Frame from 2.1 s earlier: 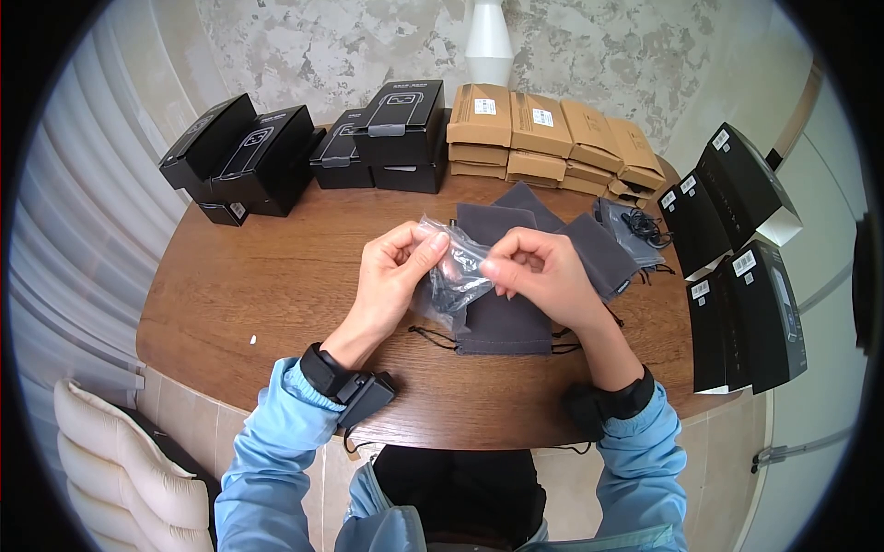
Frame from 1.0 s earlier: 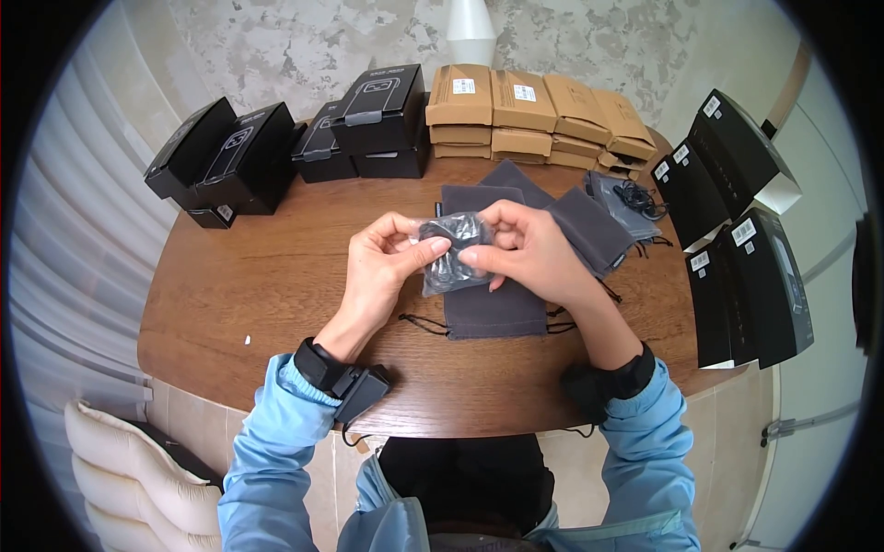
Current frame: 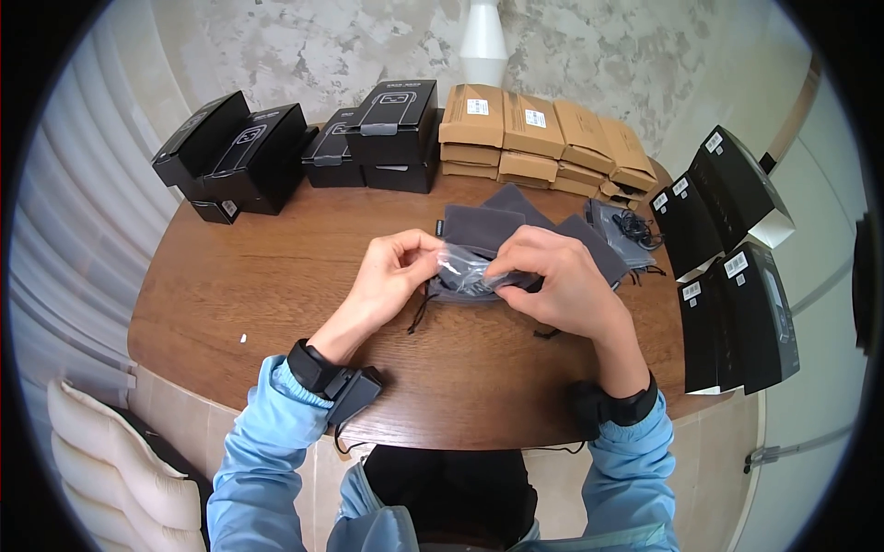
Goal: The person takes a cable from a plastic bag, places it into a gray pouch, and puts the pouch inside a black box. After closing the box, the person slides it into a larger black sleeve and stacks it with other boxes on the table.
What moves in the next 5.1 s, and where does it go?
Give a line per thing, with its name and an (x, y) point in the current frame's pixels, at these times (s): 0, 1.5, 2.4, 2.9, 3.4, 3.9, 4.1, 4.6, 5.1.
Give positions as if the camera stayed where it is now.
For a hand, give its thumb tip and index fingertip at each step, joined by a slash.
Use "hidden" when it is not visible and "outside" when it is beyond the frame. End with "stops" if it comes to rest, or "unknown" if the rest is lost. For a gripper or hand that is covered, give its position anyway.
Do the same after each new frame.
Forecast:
gray drawstring pouch: (483, 241) (420, 241) (479, 217) (443, 248) (467, 260) (478, 252) (508, 229) (497, 235) (490, 237)
black box with robot face print: (394, 121) (394, 121) (394, 121) (394, 121) (394, 121) (389, 131) (365, 188) (369, 325) (406, 309)
left hand: (445, 263)/(452, 259) (380, 233)/(391, 212) (471, 297)/(474, 274) (421, 238)/(433, 243) (346, 109)/(331, 129) (359, 133)/(359, 139) (325, 218)/(326, 202) (316, 362)/(300, 305) (287, 227)/(285, 160)
right hand: (508, 289)/(497, 272) (461, 236)/(484, 213) (529, 141)/(547, 170) (504, 214)/(467, 238) (481, 258)/(470, 244) (489, 252)/(482, 239) (522, 226)/(511, 217) (516, 227)/(506, 222) (512, 233)/(501, 225)

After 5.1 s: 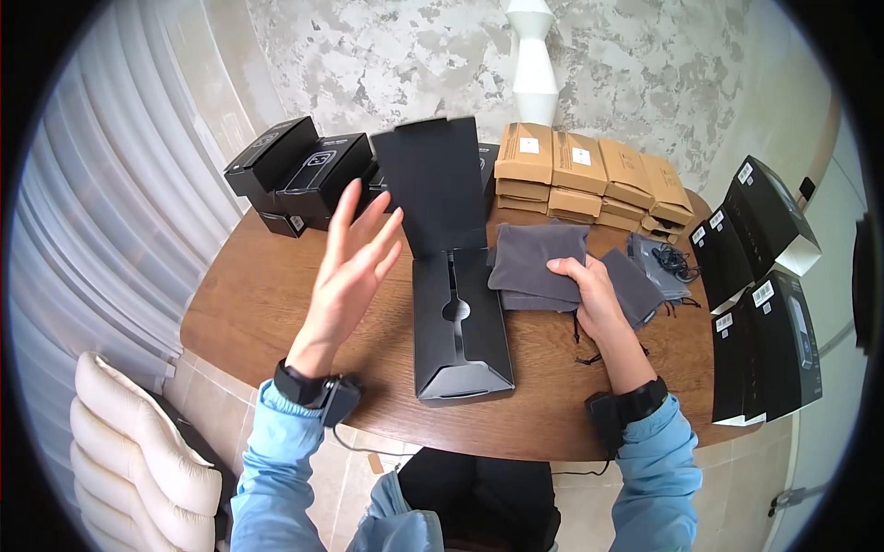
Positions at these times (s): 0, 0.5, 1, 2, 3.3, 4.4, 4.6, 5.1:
gray drawstring pouch: (536, 265) (543, 238) (421, 262) (455, 311) hidden hidden hidden hidden
black box with robot face print: (460, 320) (459, 321) (448, 349) (451, 333) (451, 330) (445, 326) (448, 331) (446, 334)
left hand: (366, 243)/(362, 187) (462, 304)/(447, 239) (404, 279)/(402, 268) (402, 288)/(403, 238) (448, 327)/(448, 298) (434, 347)/(445, 302) (419, 302)/(420, 297) (435, 281)/(443, 263)
right hand: (556, 262)/(547, 255) (565, 240)/(547, 230) (439, 257)/(442, 236) (455, 369)/(478, 350) (456, 303)/(458, 297) (450, 343)/(457, 234) (454, 389)/(431, 318) (454, 399)/(425, 360)

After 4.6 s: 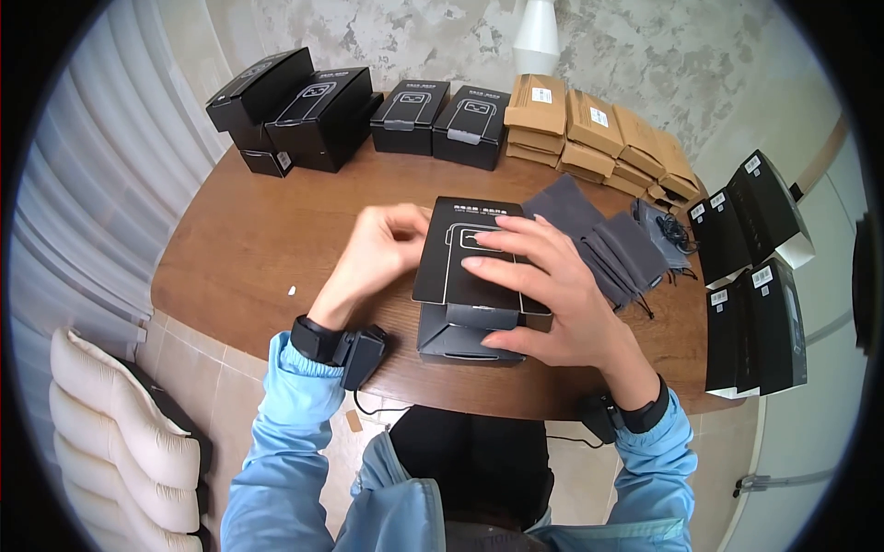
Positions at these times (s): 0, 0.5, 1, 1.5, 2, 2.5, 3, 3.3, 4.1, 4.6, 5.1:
black box with robot face print: (477, 279) (470, 283) (469, 283) (475, 285) (436, 271) (322, 81) (330, 77) (317, 79) stops
black box with robot face print: (410, 117) (410, 117) (410, 117) (410, 117) (410, 117) (410, 117) (410, 117) (410, 117) (415, 111) (430, 226) (460, 314)
left hand: (438, 246)/(438, 241) (458, 223)/(462, 205) (461, 233)/(463, 208) (441, 233)/(442, 208) (425, 348)/(394, 268) (319, 121)/(267, 86) (337, 80)/(277, 71) (415, 116)/(417, 74) (395, 122)/(407, 109) (375, 148)/(428, 110) (414, 115)/(465, 49)
right hand: (489, 345)/(476, 262) (480, 356)/(454, 311) (472, 365)/(443, 334) (478, 386)/(467, 316) (565, 211)/(542, 214) (545, 236)/(532, 243) (535, 251)/(525, 251) (532, 254)/(523, 255) (529, 259)/(521, 262) (532, 254)/(523, 257) (542, 250)/(534, 248)

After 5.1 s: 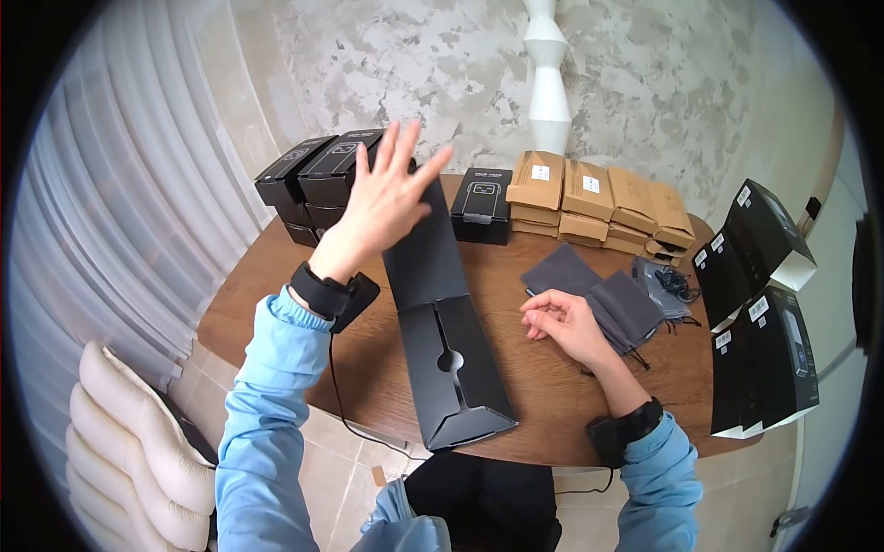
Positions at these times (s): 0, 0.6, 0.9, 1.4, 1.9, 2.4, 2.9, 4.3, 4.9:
black box with robot face print: (453, 366) (450, 369) (453, 371) (442, 356) (451, 342) stops
coiled black cable: (674, 282) (674, 282) (674, 282) (674, 282) (668, 282) (662, 282) (678, 281) (612, 290) (655, 263)
left hand: (418, 206)/(449, 149) (444, 373)/(444, 361) (400, 364)/(395, 356) (384, 360)/(404, 325) (379, 328)/(394, 301) (468, 435)/(501, 403) (576, 477)/(600, 454) (616, 300)/(621, 292) (595, 342)/(607, 331)
right hand: (530, 313)/(524, 312) (460, 386)/(464, 369) (512, 333)/(523, 340) (481, 358)/(489, 350) (657, 277)/(665, 275) (652, 301)/(668, 276) (675, 285)/(678, 276) (624, 295)/(611, 289) (667, 266)/(657, 257)

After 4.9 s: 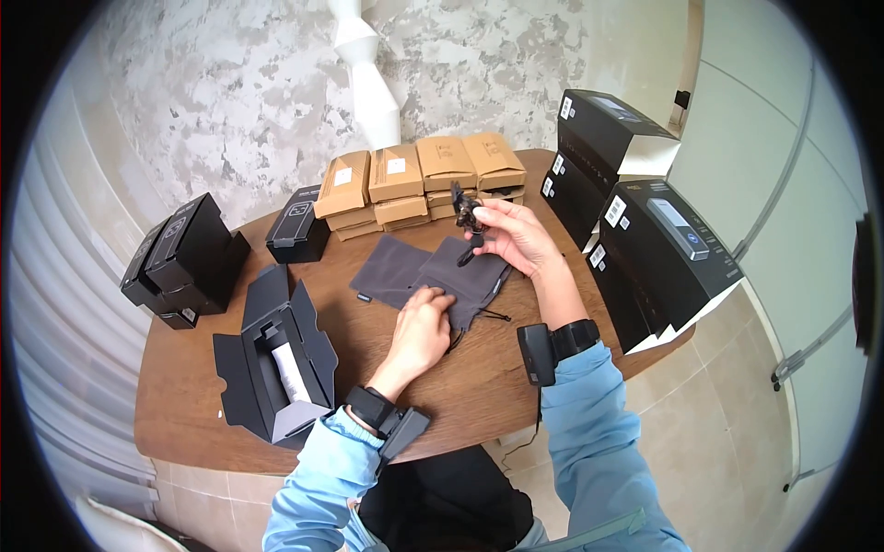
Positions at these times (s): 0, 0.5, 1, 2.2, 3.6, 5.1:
coiled black cable: (468, 215) (510, 182) (489, 192) (474, 248) hidden (431, 258)
gray drawstring pouch: (463, 280) (414, 250) (430, 265) (430, 241) (448, 300) (379, 304)
left hand: (442, 317)/(452, 301) (381, 250)/(383, 256) (459, 297)/(457, 292) (454, 290)/(448, 283) (407, 318)/(418, 275) (433, 281)/(426, 266)
right hand: (479, 213)/(468, 209) (524, 182)/(509, 178) (515, 197)/(490, 183) (474, 252)/(463, 242) (463, 314)/(462, 311) (442, 236)/(434, 240)

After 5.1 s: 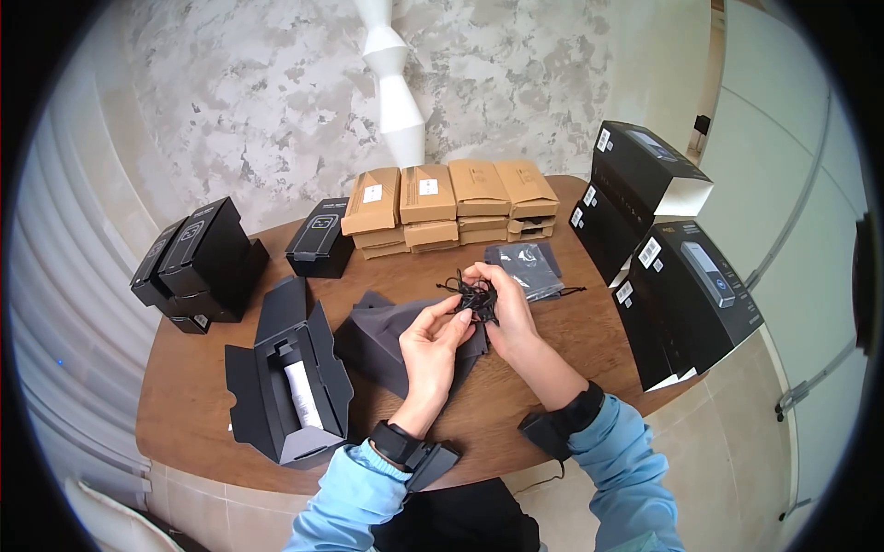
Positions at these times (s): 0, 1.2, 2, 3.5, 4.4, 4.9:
coiled black cable: (475, 298) (562, 238) (465, 301) (472, 314) (465, 316) (457, 311)
small clear plastic bag: (528, 269) (528, 264) (415, 301) (432, 302) (448, 304) (454, 307)
left hand: (467, 314)/(459, 297) (540, 296)/(537, 283) (438, 319)/(436, 323) (451, 329)/(445, 328) (450, 318)/(445, 318) (473, 328)/(446, 304)
right hand: (478, 268)/(468, 271) (558, 240)/(561, 223) (463, 321)/(457, 289) (463, 318)/(457, 302) (462, 311)/(453, 293) (455, 298)/(456, 285)

